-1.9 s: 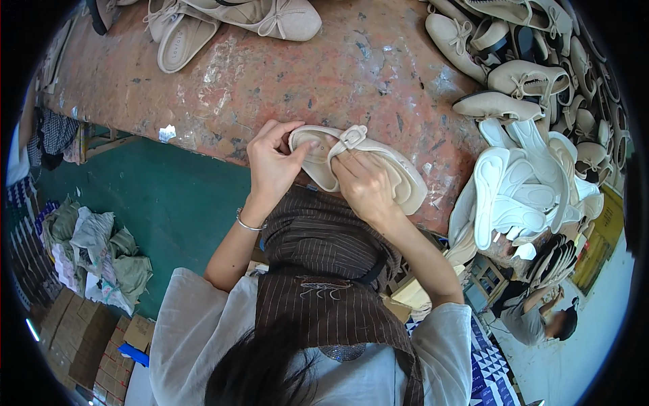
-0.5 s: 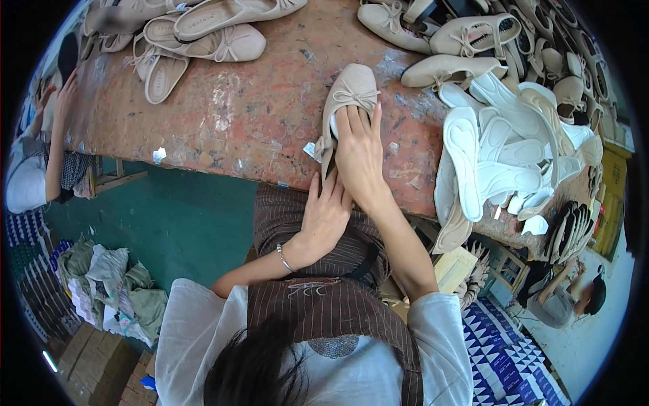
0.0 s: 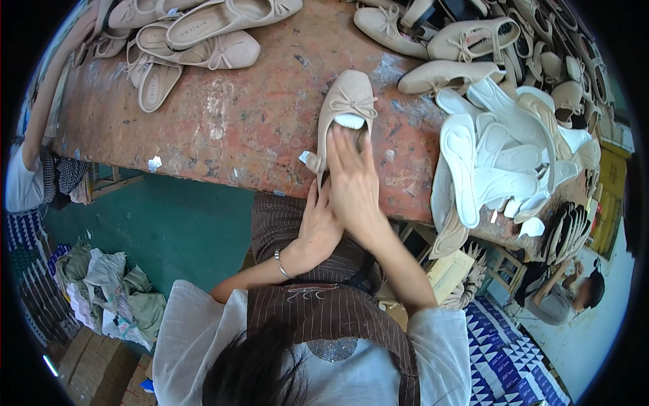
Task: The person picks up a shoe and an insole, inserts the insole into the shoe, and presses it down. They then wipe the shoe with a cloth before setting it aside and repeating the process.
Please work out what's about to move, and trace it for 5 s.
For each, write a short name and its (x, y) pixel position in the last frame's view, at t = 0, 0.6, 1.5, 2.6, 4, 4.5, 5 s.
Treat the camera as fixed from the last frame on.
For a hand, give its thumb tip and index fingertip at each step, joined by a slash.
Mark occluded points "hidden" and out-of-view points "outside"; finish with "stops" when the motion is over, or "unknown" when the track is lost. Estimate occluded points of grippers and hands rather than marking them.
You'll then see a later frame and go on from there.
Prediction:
beige ballet flat with bow: (448, 77) (448, 77) (395, 85) (316, 150) (354, 145) (352, 128) (358, 130)
beige and white insole: (348, 126) (335, 125) hidden hidden hidden hidden hidden
beige and white insole: (460, 168) (460, 168) (512, 201) (325, 149) (357, 153) (356, 134) (361, 141)
left hand: (344, 214)/(348, 187) (333, 193)/(332, 178) (383, 58)/(383, 51) (275, 150)/(256, 133) (346, 219)/(341, 211) (344, 215)/(345, 191) (344, 213)/(348, 186)
right hand: (337, 161)/(335, 130) (373, 166)/(370, 144) (501, 206)/(502, 189) (313, 160)/(307, 153) (370, 143)/(391, 126) (348, 152)/(349, 119) (355, 161)/(353, 132)

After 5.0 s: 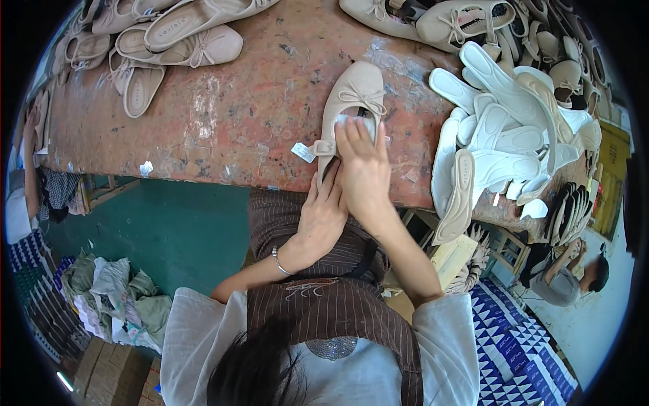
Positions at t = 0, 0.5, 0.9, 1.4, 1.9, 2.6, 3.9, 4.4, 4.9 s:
beige ballet flat with bow: (350, 117) (348, 115) (340, 114) outside hidden hidden hidden hidden hidden
beige ballet flat with bow: outside outside outside outside outside outside (317, 144) stops
beige and white insole: (457, 198) (457, 198) (457, 198) (463, 179) (451, 179) (432, 180) (390, 165) (325, 143) (323, 144)
beige and white insole: hidden hidden hidden hidden (493, 128) (467, 121) (456, 131) stops
left hand: (342, 203)/(344, 175) (340, 202)/(342, 177) (339, 199)/(342, 177) (226, 87)/(221, 87) (469, 169)/(474, 156) (442, 165)/(466, 158) (260, 146)/(241, 129) (284, 143)/(257, 123) (279, 136)/(265, 125)
right hand: (349, 149)/(344, 119) (339, 136)/(348, 106) (331, 141)/(340, 119) (445, 189)/(472, 175) (419, 168)/(430, 151) (392, 198)/(416, 167) (383, 177)/(377, 156) (318, 149)/(311, 141) (316, 158)/(306, 143)

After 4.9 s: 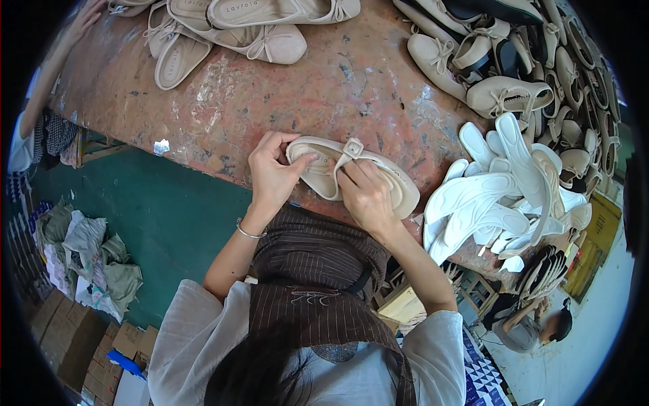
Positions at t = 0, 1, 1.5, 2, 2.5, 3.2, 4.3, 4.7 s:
beige ballet flat with bow: (350, 173) (387, 171) (382, 142) (385, 144) (383, 143) outside hidden hidden
beige ballet flat with bow: (509, 97) (509, 97) (509, 97) (509, 97) (509, 97) (509, 97) (353, 184) (342, 183)
beige and white insole: (357, 178) (384, 160) (374, 152) hidden hidden hidden hidden hidden
beige and white insole: (467, 193) (467, 193) (467, 193) (467, 193) (467, 193) (467, 192) (412, 229) (351, 189)
left hand: (311, 154)/(300, 138) (342, 210)/(337, 207) (356, 223)/(362, 196) (358, 221)/(364, 195) (357, 221)/(361, 198) (286, 63)/(283, 59) (313, 183)/(314, 164) (296, 159)/(287, 131)
right hand: (342, 185)/(337, 168) (405, 142)/(432, 120) (371, 159)/(377, 133) (378, 148)/(380, 131) (368, 154)/(374, 135) (463, 187)/(485, 196) (392, 228)/(397, 211) (334, 189)/(333, 177)

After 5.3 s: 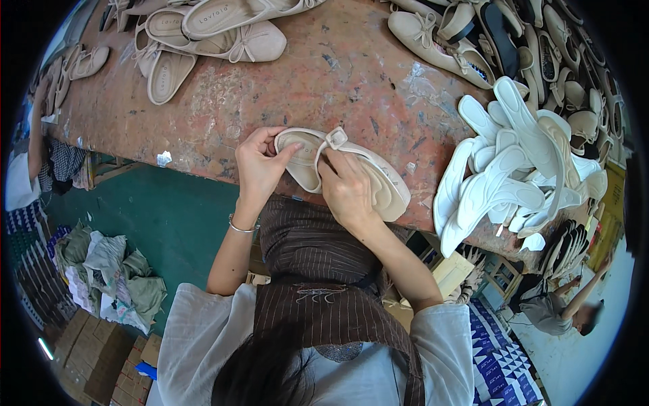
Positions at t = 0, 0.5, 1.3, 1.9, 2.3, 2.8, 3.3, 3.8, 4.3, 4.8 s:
beige ballet flat with bow: (341, 170) (342, 164) (372, 131) (379, 130) (372, 130) hidden hidden hidden hidden hidden
beige ballet flat with bow: (441, 49) (441, 49) (441, 49) (441, 49) (441, 49) (441, 49) (437, 52) (338, 119) (319, 126) (319, 126)
beige and white insole: (350, 177) (349, 166) (372, 146) (389, 132) (308, 36) hidden outside stops
beige and white insole: (519, 120) (519, 120) (519, 120) (519, 120) (519, 120) (524, 110) (558, 108) (569, 121) (567, 168) (576, 241)
beige and white insole: hidden hidden hidden hidden hidden hidden hidden hidden (478, 214) (470, 135)
left hand: (295, 143)/(286, 130) (282, 135)/(280, 138) (351, 215)/(354, 189) (355, 216)/(362, 192) (356, 208)/(358, 180) outside (463, 78)/(442, 57) (319, 129)/(337, 103) (524, 200)/(534, 129) (493, 89)/(481, 48)
right hand: (325, 172)/(319, 157) (340, 181)/(336, 162) (367, 148)/(373, 122) (369, 155)/(380, 135) (366, 135)/(368, 132) (512, 122)/(530, 107) (559, 135)/(562, 130) (568, 149)/(567, 120) (573, 191)/(576, 157) (580, 249)/(584, 229)

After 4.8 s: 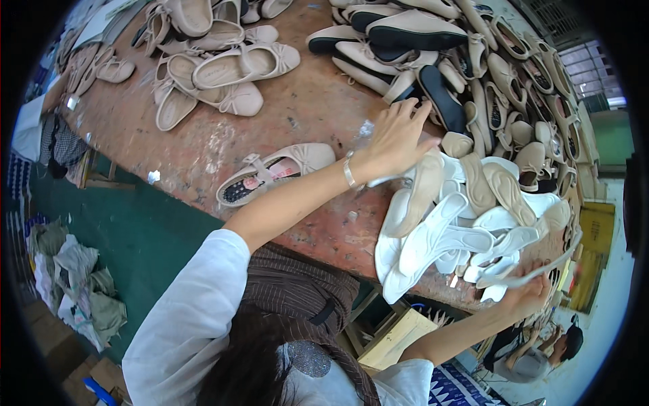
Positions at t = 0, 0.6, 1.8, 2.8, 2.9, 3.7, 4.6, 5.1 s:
beige ballet flat with bow: (276, 173) (285, 182) (298, 207) (324, 205) (323, 204) (330, 191) (333, 187) (329, 182)
beige and white insole: (537, 269) (384, 199) (300, 209) (324, 207) (323, 209) hidden hidden (330, 186)
left hand: (426, 138)/(416, 104) (271, 207)/(279, 201) (267, 187)/(259, 170) (299, 255)/(292, 254) (303, 259)/(297, 258) (313, 261)/(316, 243) (312, 257)/(320, 234) (320, 237)/(320, 215)
right hand: (544, 275)/(545, 255) (389, 222)/(381, 203) (284, 209)/(284, 202) (335, 196)/(359, 174) (331, 206)/(350, 184) (323, 196)/(329, 186) (328, 194)/(336, 187) (321, 216)/(317, 191)

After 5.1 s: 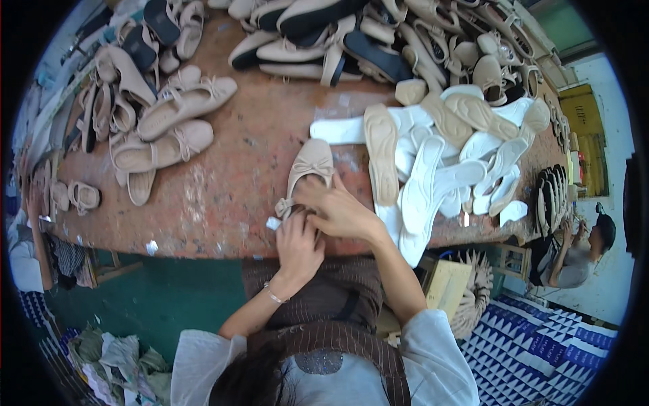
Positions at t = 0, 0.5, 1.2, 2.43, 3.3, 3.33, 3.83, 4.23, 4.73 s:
beige ballet flat with bow: hidden hidden (292, 140) (290, 151) (277, 215) (276, 215) (278, 216) (278, 211) (290, 188)
beige and white insole: (381, 154) (384, 150) (387, 171) (353, 159) stops
beige and white insole: (421, 184) (421, 184) (421, 184) (421, 217) (294, 213) (293, 213) (302, 216) (293, 210) (306, 217)
left hand: (321, 236)/(312, 217) (280, 28)/(268, 11) (333, 194)/(311, 146) (280, 191)/(272, 181) (245, 222)/(225, 207) (245, 221)/(225, 207) (236, 212)/(232, 207) (230, 209)/(230, 209) (317, 263)/(309, 248)
right hand: (312, 218)/(299, 196) (383, 164)/(390, 155) (397, 185)/(396, 167) (444, 200)/(424, 175) (271, 221)/(262, 217) (270, 221)/(262, 217) (269, 229)/(251, 221) (286, 227)/(276, 213) (304, 220)/(305, 210)

